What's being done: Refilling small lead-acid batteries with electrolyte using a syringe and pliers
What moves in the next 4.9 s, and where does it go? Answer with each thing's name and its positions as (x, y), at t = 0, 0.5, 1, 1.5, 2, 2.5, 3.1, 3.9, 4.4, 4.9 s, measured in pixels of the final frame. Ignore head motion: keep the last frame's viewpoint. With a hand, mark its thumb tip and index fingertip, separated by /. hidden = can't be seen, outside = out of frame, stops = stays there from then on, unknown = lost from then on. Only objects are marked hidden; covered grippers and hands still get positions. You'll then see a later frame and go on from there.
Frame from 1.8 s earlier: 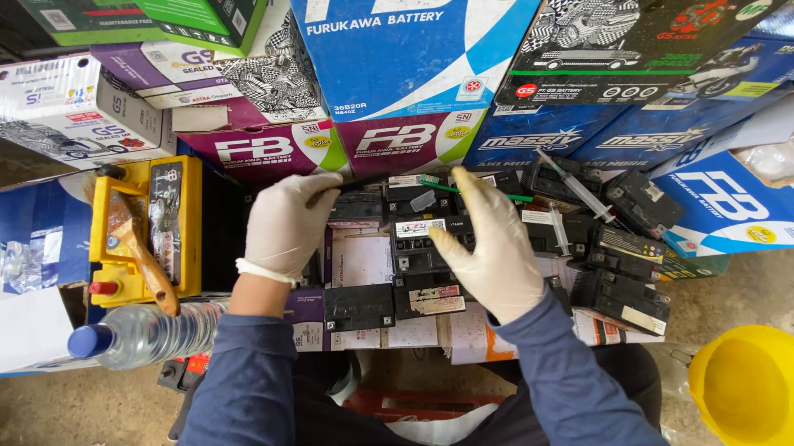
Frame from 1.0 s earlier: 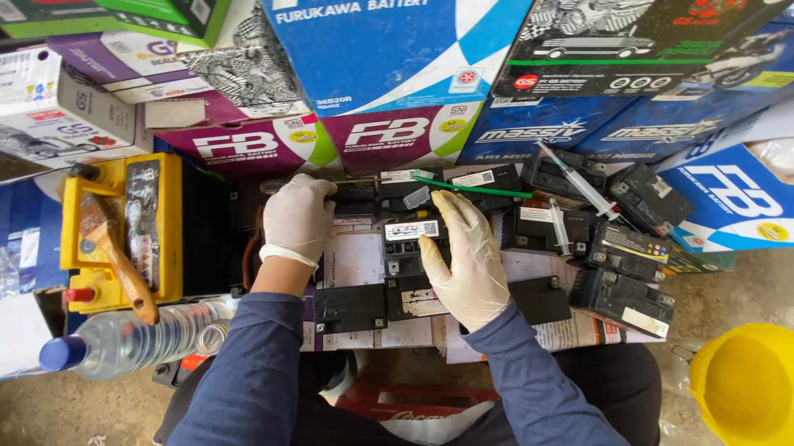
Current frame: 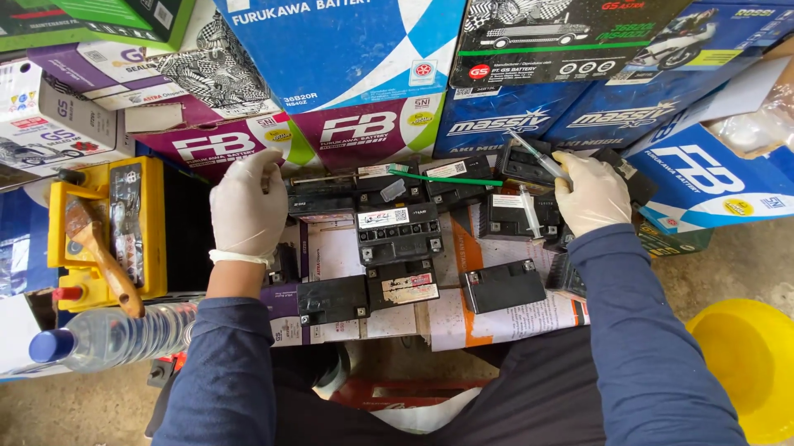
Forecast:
large clear syringe with green needle hub: (555, 168) (558, 256) (511, 313) (528, 323) (504, 308) (485, 275) (482, 272) (484, 274) (522, 271) (587, 226)
clear needle cap: (525, 145) (577, 196) (519, 258) (571, 278) (668, 216) hidden hidden (506, 216) stops
left hand: (273, 172)/(277, 157) (433, 285)/(444, 263) (512, 342)/(520, 302) (521, 344)/(530, 300) (501, 336)/(510, 302) (491, 305)/(481, 259) (488, 301)/(478, 256) (492, 305)/(486, 261) (521, 348)/(519, 285) (520, 360)/(541, 304)
right hand: (559, 179)/(557, 157) (544, 269)/(555, 228) (505, 327)/(508, 302) (561, 291)/(539, 273) (647, 228)/(626, 222) (511, 208)/(517, 211) (509, 211)/(517, 196) (516, 295)/(519, 270) (530, 274)/(533, 255) (585, 230)/(601, 212)

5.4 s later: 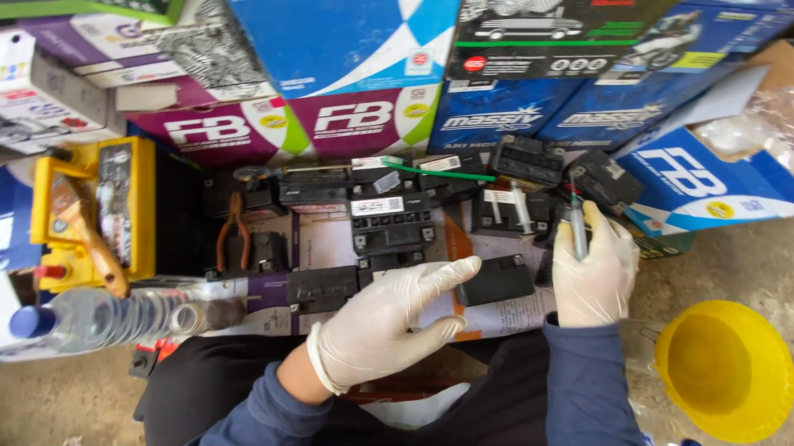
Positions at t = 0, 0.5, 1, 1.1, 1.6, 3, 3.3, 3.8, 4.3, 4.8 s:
left hand: (456, 323)/(476, 262) (232, 219)/(231, 190) (272, 214)/(246, 154) (283, 214)/(254, 144) (311, 185)/(305, 137) (331, 148)/(310, 179) (335, 150)/(311, 181) (301, 179)/(336, 159) (329, 164)/(321, 147) (314, 181)/(308, 144)
right hand: (568, 228)/(588, 203) (434, 281)/(430, 256) (388, 294)/(383, 266) (396, 288)/(396, 262) (524, 225)/(527, 192) (485, 203)/(478, 175) (465, 213)/(456, 188) (519, 251)/(506, 228) (612, 262)/(605, 233) (515, 263)/(587, 223)

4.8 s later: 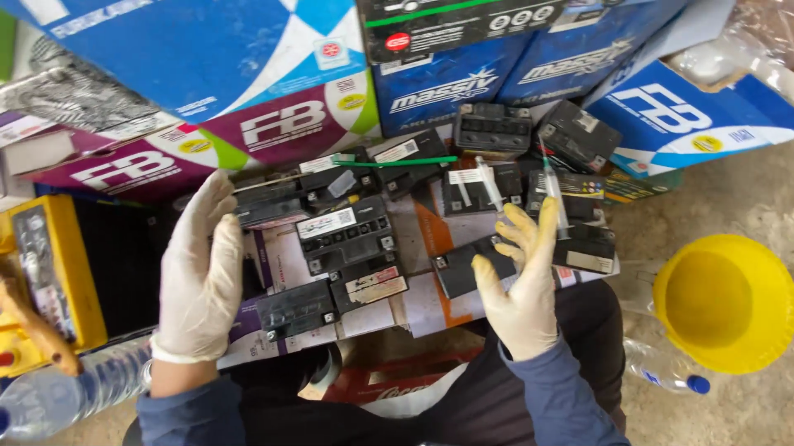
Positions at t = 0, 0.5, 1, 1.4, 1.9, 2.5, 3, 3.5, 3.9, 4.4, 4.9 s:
yellow and black handled pliers: (342, 206) (342, 206) (342, 206) (342, 206) (342, 206) (342, 206) hidden hidden hidden (223, 222) (314, 272)
left hand: (231, 223)/(219, 177) (212, 205)/(200, 175) (56, 194)/(109, 167) (99, 175)/(123, 158) (208, 186)/(206, 154) (291, 253)/(323, 212) (298, 245)/(322, 209) (304, 237)/(316, 237) (295, 234)/(304, 233) (180, 243)/(185, 231) (270, 275)/(291, 270)
right hand: (479, 261)/(551, 203) (343, 279)/(388, 155) (411, 161)/(405, 140) (416, 148)/(405, 149) (410, 180)/(397, 156) (397, 205)/(379, 174) (416, 239)/(400, 206) (410, 245)/(400, 216) (415, 247)/(405, 217) (428, 254)/(410, 216) (333, 281)/(303, 218)

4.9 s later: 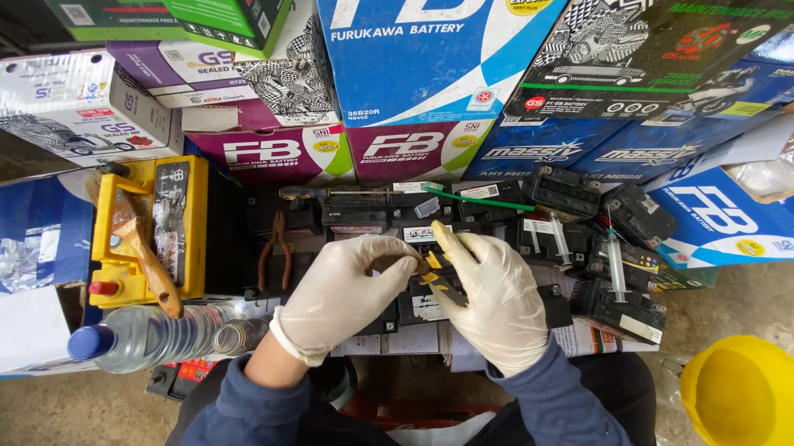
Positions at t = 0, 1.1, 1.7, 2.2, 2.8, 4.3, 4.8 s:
yellow and black handled pliers: (433, 273) (429, 251) (419, 243) (436, 252) (445, 255) (443, 264) (442, 264)
left hand: (409, 263)/(420, 265) (411, 293)/(410, 223) (412, 292)/(411, 224) (413, 290)/(408, 215) (401, 249)/(413, 221) (281, 219)/(291, 216) (357, 295)/(356, 298)
right hand: (439, 286)/(437, 223) (462, 243)/(433, 235) (419, 251)/(426, 234) (438, 265)/(429, 233) (450, 268)/(442, 235) stops

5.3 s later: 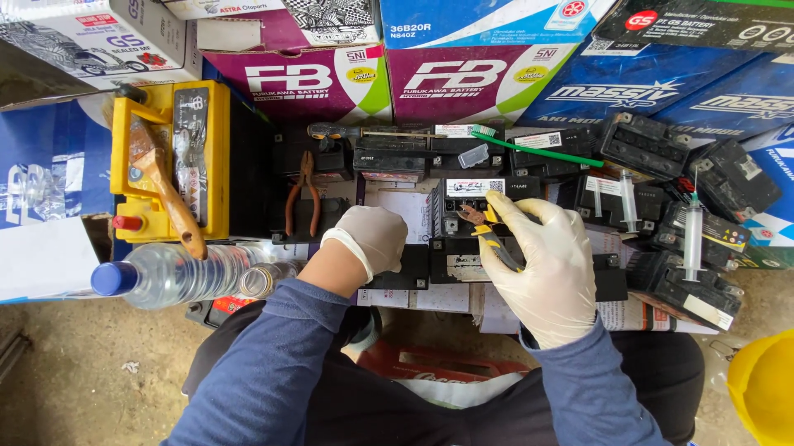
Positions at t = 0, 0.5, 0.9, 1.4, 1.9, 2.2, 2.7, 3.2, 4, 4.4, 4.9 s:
yellow and black handled pliers: (488, 229) (491, 229) (495, 228) (497, 225) (498, 226) (497, 226) (499, 227) (498, 227) (496, 229) (498, 231) (513, 229)
left hand: (394, 266)/(385, 252) (393, 274)/(396, 248) (382, 240)/(390, 227) (395, 205)/(400, 196) (397, 198)/(417, 195) (400, 197)/(410, 203) (402, 200)/(412, 204) (396, 201)/(406, 203) (380, 216)/(379, 219) (375, 213)/(377, 216) (409, 241)/(407, 173)
right hand: (491, 236)/(493, 193) (491, 238)/(496, 192) (492, 238)/(499, 191) (496, 236)/(505, 190) (497, 238)/(504, 191) (496, 237)/(503, 189) (496, 236)/(505, 190) (495, 237)/(503, 192) (490, 243)/(499, 197) (492, 243)/(500, 197) (507, 245)/(513, 203)

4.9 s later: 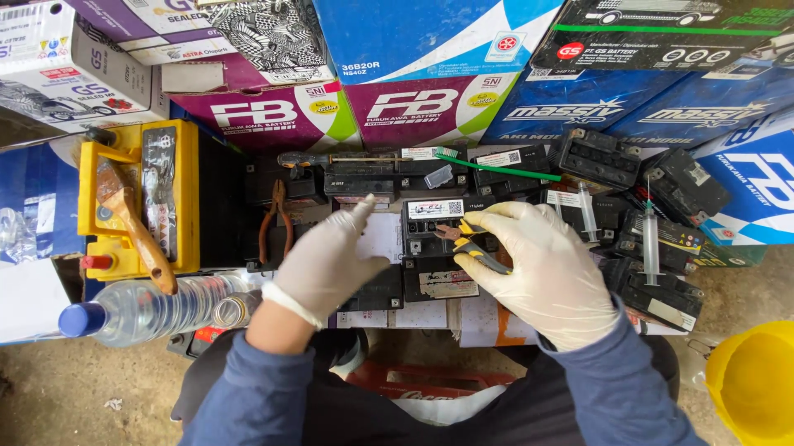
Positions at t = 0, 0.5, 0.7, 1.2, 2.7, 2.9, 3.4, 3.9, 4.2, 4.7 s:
yellow and black handled pliers: (468, 242) (457, 230) (447, 228) (455, 229) (447, 231) (445, 232) (447, 232) (464, 229) (483, 230) (461, 226)
left hand: (377, 258)/(372, 193) (421, 269)/(406, 183) (419, 267)/(410, 189) (418, 264)/(412, 190) (351, 218)/(349, 221) (348, 231)/(341, 231) (339, 230)/(340, 241) (341, 218)/(348, 218) (390, 230)/(420, 186) (417, 212)/(436, 192)
right hand: (464, 257)/(465, 217) (457, 237)/(464, 214) (459, 237)/(468, 220) (453, 237)/(445, 205) (444, 234)/(442, 202) (442, 233)/(442, 204) (443, 235)/(443, 204) (457, 239)/(461, 200) (482, 235)/(480, 206) (472, 232)/(472, 218)

